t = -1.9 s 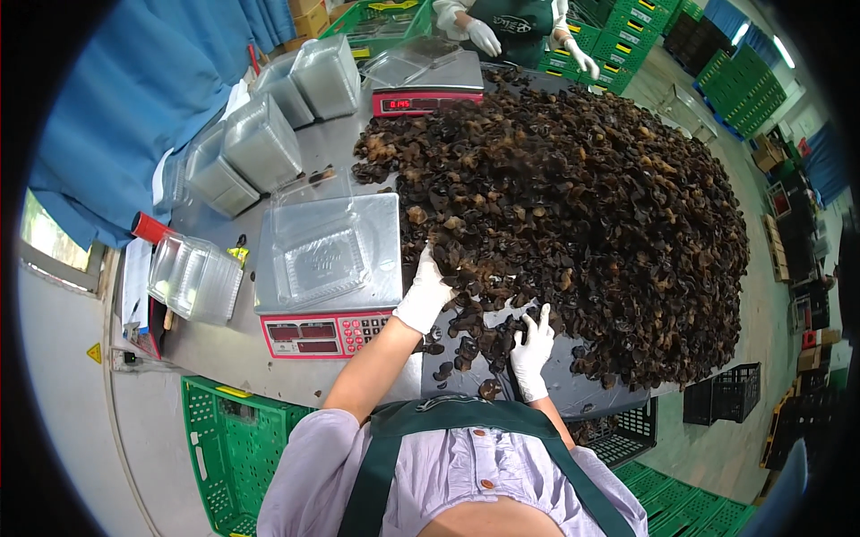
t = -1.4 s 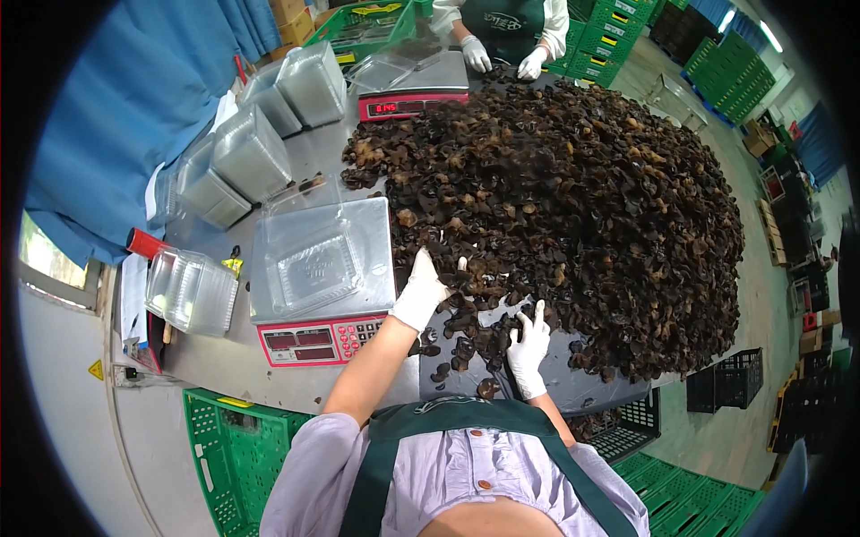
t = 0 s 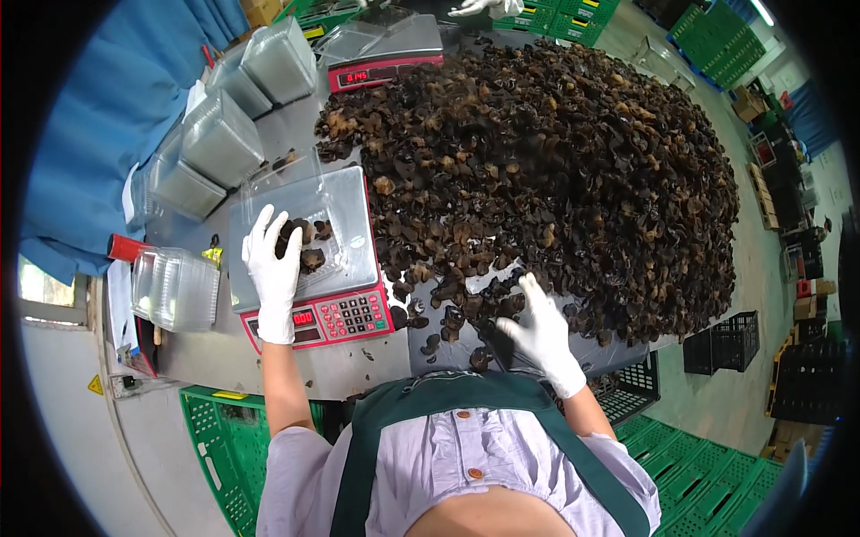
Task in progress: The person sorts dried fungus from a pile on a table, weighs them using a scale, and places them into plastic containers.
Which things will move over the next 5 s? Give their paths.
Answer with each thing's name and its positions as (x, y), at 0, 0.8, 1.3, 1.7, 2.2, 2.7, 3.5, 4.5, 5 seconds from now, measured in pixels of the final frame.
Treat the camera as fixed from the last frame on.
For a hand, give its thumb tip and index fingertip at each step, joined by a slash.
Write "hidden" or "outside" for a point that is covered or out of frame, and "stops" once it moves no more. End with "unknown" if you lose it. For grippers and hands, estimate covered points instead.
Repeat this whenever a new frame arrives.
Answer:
handful of dark dried fungus: hidden hidden hidden hidden hidden hidden hidden (507, 274) (442, 250)
left hand: (295, 236)/(285, 218) (448, 361)/(447, 297) (459, 292)/(452, 246) (465, 270)/(447, 220) (477, 274)/(456, 224) (475, 322)/(485, 307) (480, 341)/(480, 291) (500, 310)/(513, 287) (421, 221)/(438, 220)
right hand: (503, 326)/(526, 279) (478, 351)/(521, 300) (472, 303)/(515, 254) (494, 254)/(528, 207) (483, 228)/(504, 204) (489, 316)/(497, 303) (519, 305)/(524, 283) (526, 293)/(533, 279) (517, 296)/(528, 278)

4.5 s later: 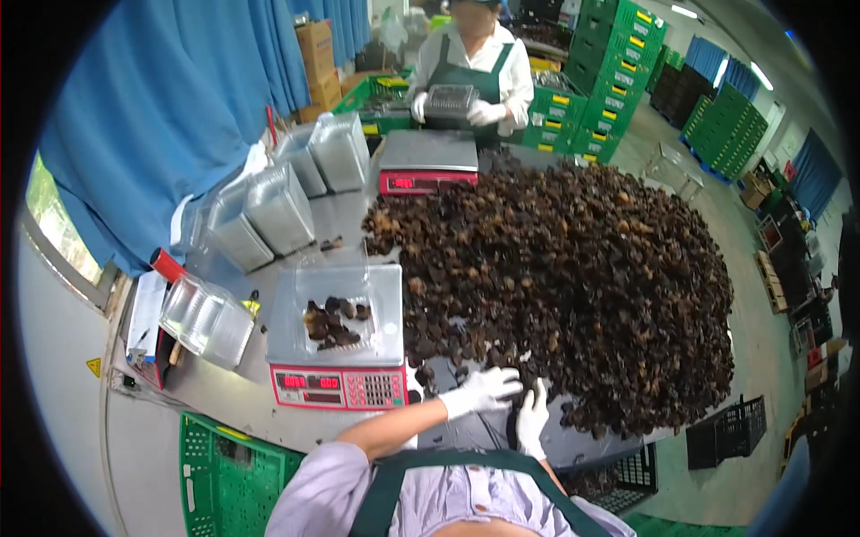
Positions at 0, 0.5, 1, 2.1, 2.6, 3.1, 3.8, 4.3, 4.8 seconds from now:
handful of dark dried fungus: (515, 375) (462, 345) (447, 338) (383, 303) (362, 312) (354, 315) hidden hidden hidden
left hand: (505, 406)/(518, 387) (447, 320)/(461, 321) (429, 306)/(449, 309) (373, 277)/(382, 274) (369, 328)/(360, 288) (337, 241)/(332, 213) (365, 315)/(372, 303) (210, 386)/(252, 375) (304, 346)/(341, 326)
right hand: (530, 393)/(538, 381) (522, 395)/(533, 380) (506, 396)/(522, 376) (500, 388)/(510, 367) (494, 390)/(502, 371) (497, 390)/(505, 371) (490, 391)/(496, 373) (484, 391)/(492, 372) (484, 389)/(490, 370)

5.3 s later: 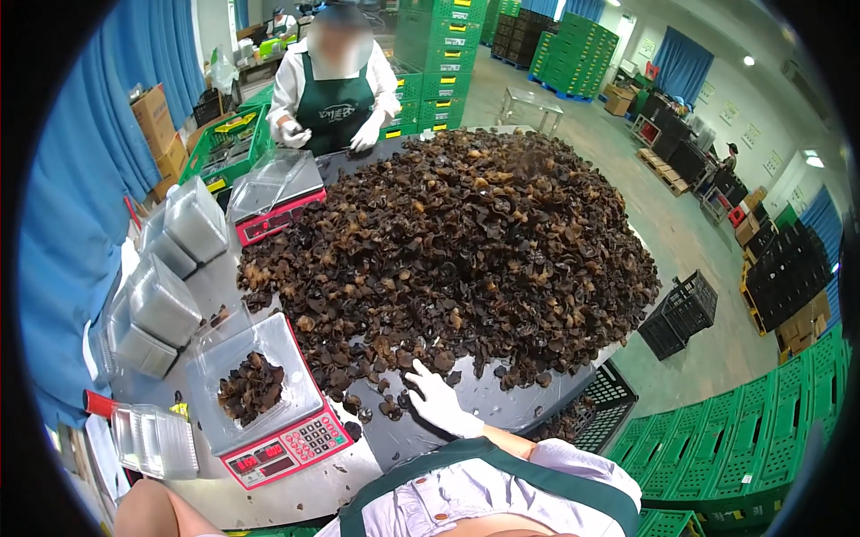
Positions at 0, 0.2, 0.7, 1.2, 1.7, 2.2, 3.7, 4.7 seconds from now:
left hand: (198, 441)/(210, 412) (198, 445)/(207, 413) (201, 459)/(204, 428) (200, 460)/(197, 430) (197, 477)/(190, 446) outside (220, 367)/(217, 358) (230, 381)/(225, 367)
right hand: (411, 394)/(409, 375) (416, 389)/(412, 371) (414, 393)/(412, 373) (413, 393)/(410, 374) (413, 394)/(410, 375) (418, 393)/(414, 376) (420, 388)/(415, 373) (394, 308)/(390, 293)

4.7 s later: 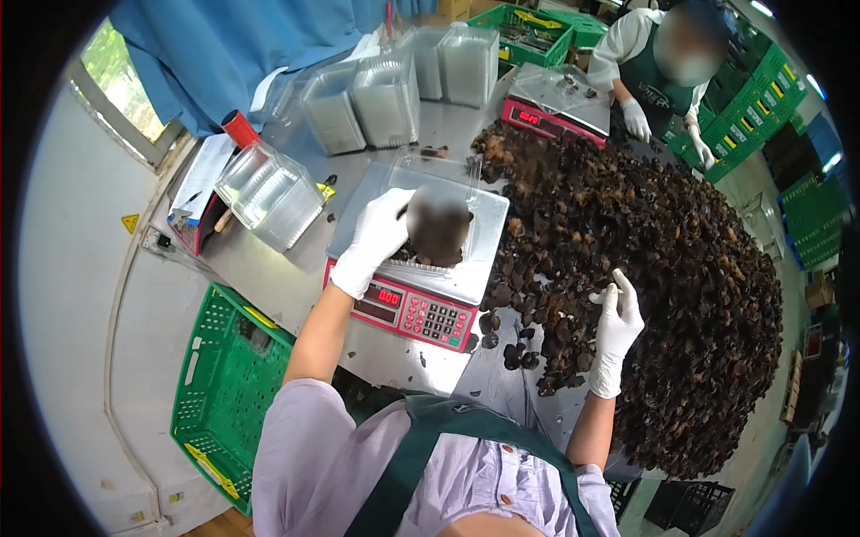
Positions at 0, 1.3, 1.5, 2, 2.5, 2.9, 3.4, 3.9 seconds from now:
small bunch of dried fungus pieces: hidden hidden hidden hidden hidden (571, 344) (530, 361) (535, 358)
left hand: (412, 212)/(418, 197) (459, 244)/(462, 227) (509, 331)/(521, 308) (553, 342)/(565, 328) (537, 324)/(546, 319) (538, 330)/(556, 342) (540, 338)/(553, 346) (539, 340)/(548, 344)
right hand: (604, 289)/(610, 274) (574, 351)/(576, 344) (593, 371)/(603, 363) (570, 368)/(592, 358) (591, 357)/(590, 352) (589, 347)/(584, 337) (590, 343)/(587, 332) (595, 350)/(589, 339)

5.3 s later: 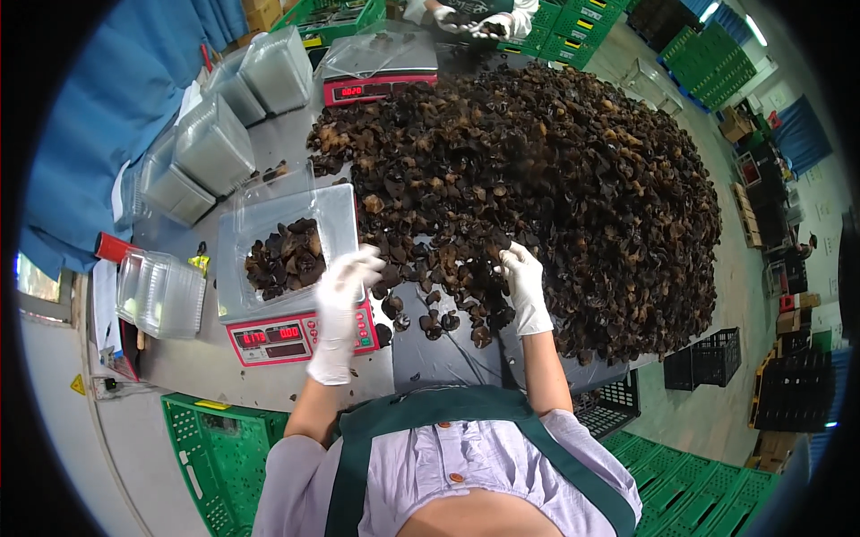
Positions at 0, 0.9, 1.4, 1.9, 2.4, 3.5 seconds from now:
small bunch of dried fungus pieces: hidden (441, 320) (423, 309) (434, 319) (366, 284) hidden
left hand: (366, 271)/(371, 258) (430, 289)/(451, 291) (401, 281)/(434, 286) (402, 285)/(439, 287) (366, 279)/(364, 259) (212, 287)/(199, 276)
right hand: (500, 252)/(499, 241) (463, 268)/(467, 261) (444, 303)/(444, 277) (452, 297)/(450, 289) (472, 290)/(481, 272) (494, 332)/(519, 304)

